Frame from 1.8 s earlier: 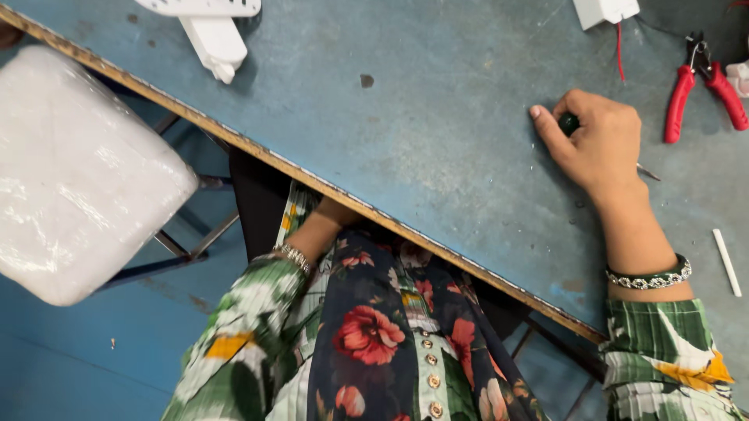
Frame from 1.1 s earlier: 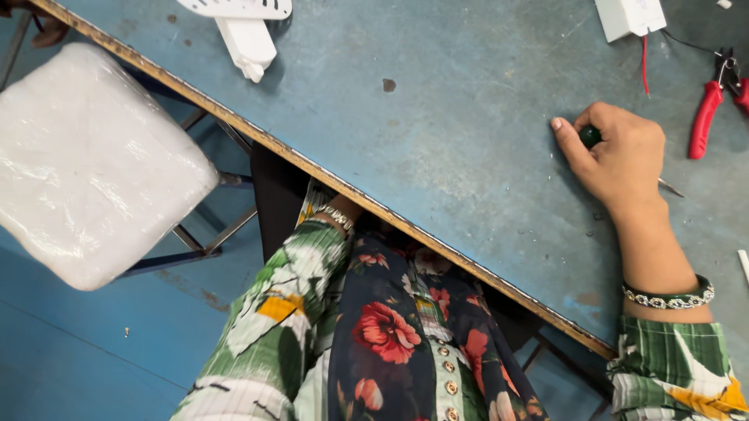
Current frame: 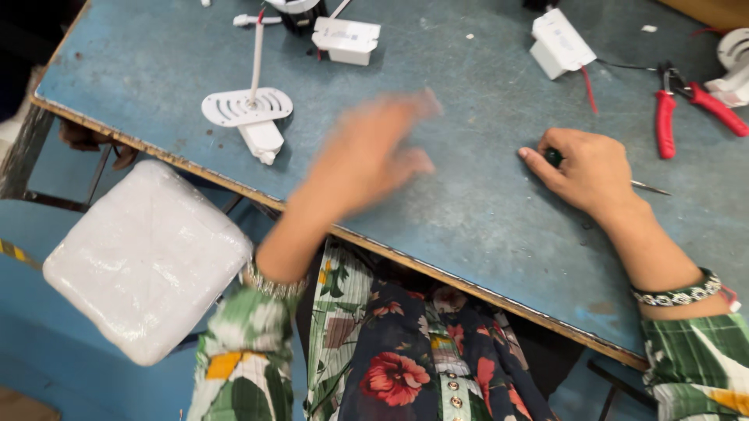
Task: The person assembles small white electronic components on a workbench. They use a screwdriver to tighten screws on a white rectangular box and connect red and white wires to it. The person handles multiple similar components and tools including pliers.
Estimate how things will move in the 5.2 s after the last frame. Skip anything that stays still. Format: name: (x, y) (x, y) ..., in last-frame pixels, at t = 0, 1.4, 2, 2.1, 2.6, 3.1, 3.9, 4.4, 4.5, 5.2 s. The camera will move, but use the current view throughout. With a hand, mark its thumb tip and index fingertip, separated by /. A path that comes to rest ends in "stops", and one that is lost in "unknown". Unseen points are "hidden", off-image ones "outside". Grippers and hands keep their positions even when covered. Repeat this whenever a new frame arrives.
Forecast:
green-handled screwdriver: (554, 157) (561, 166) (551, 178) (554, 185) (516, 214) (513, 201) (523, 206) (502, 220) (507, 223) (523, 211)
white track adapter with oval slotted plate: (252, 117) (252, 117) (327, 132) (358, 148) (370, 153) (381, 154) (385, 154) (382, 156) (383, 157) (376, 157)
left hand: (405, 174)/(416, 126) (373, 146)/(355, 111) (406, 159)/(416, 151) (440, 183)/(450, 174) (448, 189)/(464, 178) (455, 190)/(452, 185) (451, 188)/(449, 189) (446, 180)/(445, 184) (449, 185)/(446, 188) (459, 200)/(452, 191)
right hand: (524, 155)/(545, 156) (529, 163)/(552, 169) (522, 176)/(538, 181) (516, 186)/(531, 188) (474, 210)/(479, 190) (470, 195)/(478, 183) (469, 195)/(473, 196) (458, 194)/(485, 200) (462, 198)/(484, 201) (474, 196)/(476, 186)

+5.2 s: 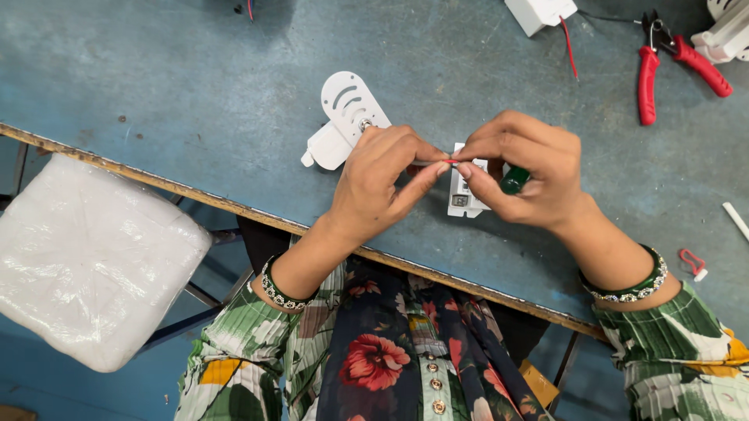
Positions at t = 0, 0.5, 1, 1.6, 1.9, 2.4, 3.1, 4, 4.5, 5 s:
green-handled screwdriver: (514, 179) (558, 156) (653, 142) (554, 177) (527, 178) (519, 183) (513, 184) (489, 188) (486, 185) (507, 176)
white track adapter with oval slotted plate: (344, 120) (350, 125) (360, 195) (346, 158) (349, 156) (349, 156) (349, 156) (349, 155) (349, 158) (353, 161)
left hand: (443, 170)/(434, 160) (440, 178)/(436, 162) (448, 245)/(439, 238) (438, 200)/(433, 190) (441, 199)/(436, 189) (440, 198)/(434, 190) (441, 199)/(435, 190) (443, 201)/(437, 193) (445, 202)/(439, 195) (431, 207)/(447, 196)
right hand: (459, 164)/(462, 153) (502, 155)/(502, 131) outside/(725, 137) outside/(656, 172) (699, 122)/(606, 167) (676, 150)/(598, 188) (670, 150)/(598, 196) (591, 177)/(573, 222) (585, 174)/(566, 220) (621, 127)/(586, 189)

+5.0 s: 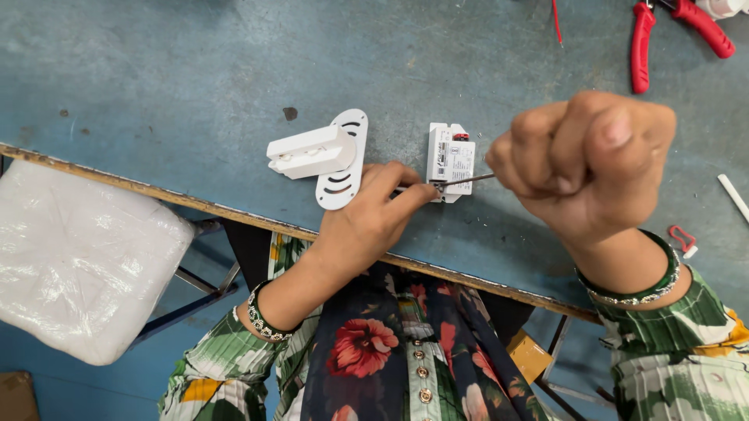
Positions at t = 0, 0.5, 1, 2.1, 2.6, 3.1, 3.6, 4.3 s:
green-handled screwdriver: (489, 177) (483, 184) (466, 200) (468, 200) (474, 198) (473, 194) (511, 332) (452, 419)
white track adapter with oval slotted plate: (325, 156) (325, 154) (322, 155) (321, 156) (321, 197) (309, 194) (312, 200) (311, 206)
right hand: (619, 123)/(578, 188) (626, 136)/(586, 196) (574, 189)/(560, 227) (555, 196)/(556, 235) (561, 203)/(554, 238) (567, 200)/(558, 235) (444, 349)/(477, 329) outside

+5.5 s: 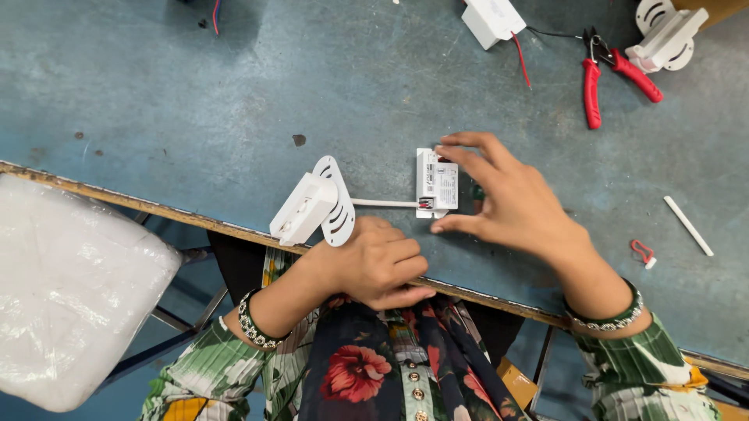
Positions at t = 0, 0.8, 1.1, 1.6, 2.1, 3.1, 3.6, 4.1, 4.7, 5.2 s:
green-handled screwdriver: (477, 191) outside outside (737, 54) (675, 45) outside outside outside (568, 195) (586, 185)
white rectangular driver box: (438, 182) outside outside (616, 95) stops
white track adapter with oval slotted plate: (316, 205) (677, 157) (696, 172) (714, 142) stops
white track adapter with oval slotted plate: (667, 37) (667, 37) (667, 37) (667, 37) (666, 28) (476, 197) (491, 216) (403, 315) hidden hidden
thin white sleeve tube: (688, 226) (688, 226) (688, 226) (688, 226) (688, 226) (688, 226) outside outside (560, 161) (565, 157)
left hand: (430, 293)/(401, 271) (423, 271)/(400, 260) (421, 268)/(400, 257) (428, 264)/(407, 255) (426, 261)/(406, 252) (388, 203)/(398, 182) (406, 167)/(406, 156) (434, 165)/(437, 152) (430, 174)/(419, 159) (442, 169)/(439, 156)
right hand: (436, 228)/(442, 152) outside (738, 77)/outside (546, 48)/(565, 25) (630, 46)/(661, 14) (518, 167)/(527, 139) outside (726, 214)/(744, 192) (534, 166)/(534, 153) (548, 158)/(545, 160)

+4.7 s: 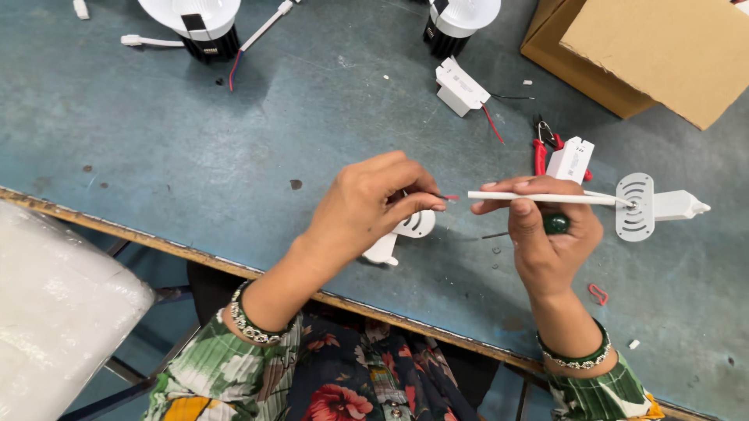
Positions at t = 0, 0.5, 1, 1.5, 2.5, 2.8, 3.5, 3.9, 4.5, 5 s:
green-handled screwdriver: (550, 223) (563, 217) (556, 218) (556, 223) (541, 225) (526, 221) (476, 208) (470, 189) (467, 168) (476, 172)
white track adapter with oval slotted plate: (398, 234) (418, 237) (420, 235) (422, 238) (418, 246) (415, 252) (416, 244) (400, 234) (406, 224) (413, 225)
thin white sleeve tube: (542, 198) (545, 194) (537, 197) (539, 203) (526, 205) (510, 200) (453, 192) (450, 175) (446, 155) (462, 155)
left hand: (437, 202)/(427, 189) (448, 197)/(446, 186) (446, 200)/(447, 189) (449, 196)/(448, 188) (453, 203)/(449, 186) (454, 211)/(453, 177) (417, 227)/(420, 205) (395, 335)/(371, 336) (356, 266)/(353, 247) (342, 248)/(337, 228)
right hand: (523, 199)/(522, 190) (532, 194)/(530, 197) (519, 197)/(523, 193) (518, 203)/(524, 195) (496, 200)/(506, 198) (478, 198)/(490, 192) (430, 200)/(437, 193) (428, 174)/(440, 173) (438, 155)/(445, 156) (443, 159)/(448, 158)

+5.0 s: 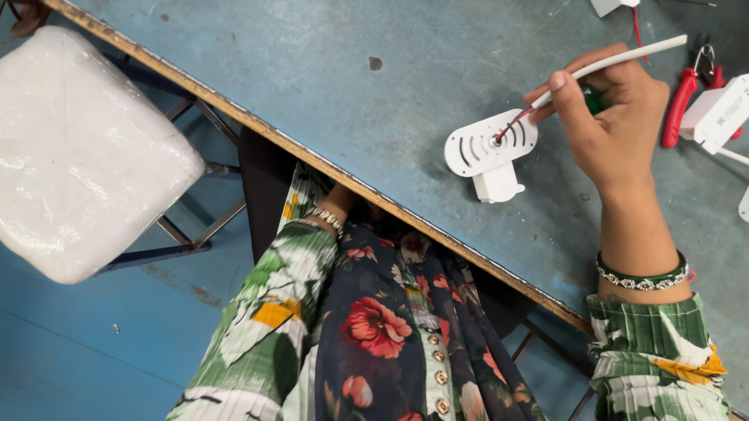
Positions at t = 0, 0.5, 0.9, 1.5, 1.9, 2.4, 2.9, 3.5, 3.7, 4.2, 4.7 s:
green-handled screwdriver: (593, 101) (594, 123) (584, 133) (584, 99) (563, 99) (549, 116) (544, 120) (558, 101) (560, 108) (564, 148) (540, 188)
white track adapter with oval slotted plate: (493, 152) (482, 159) (483, 168) (498, 161) (489, 158) (484, 165) (484, 163) (476, 159) (473, 159) (482, 175) (493, 177)
thin white sleeve tube: (609, 62) (588, 102) (573, 117) (600, 55) (560, 66) (544, 78) (539, 79) (567, 69) (575, 78) (571, 135) (506, 133)
left hand: (381, 173)/(379, 151) (442, 286)/(440, 270) (490, 162)/(489, 123) (392, 229)/(405, 214) (381, 180)/(389, 162) (375, 169)/(377, 150) (381, 170)/(384, 149) (381, 186)/(383, 160) (394, 249)/(399, 230) (497, 162)/(512, 105) (481, 139)/(499, 125)
right hand: (556, 75)/(561, 76) (536, 113)/(539, 111) (521, 128)/(519, 117) (549, 86)/(550, 80) (536, 84)/(539, 76) (522, 90)/(524, 84) (519, 90)/(521, 84) (527, 97)/(530, 89) (518, 100)/(519, 94) (522, 143)/(550, 119) (479, 213)/(523, 130)

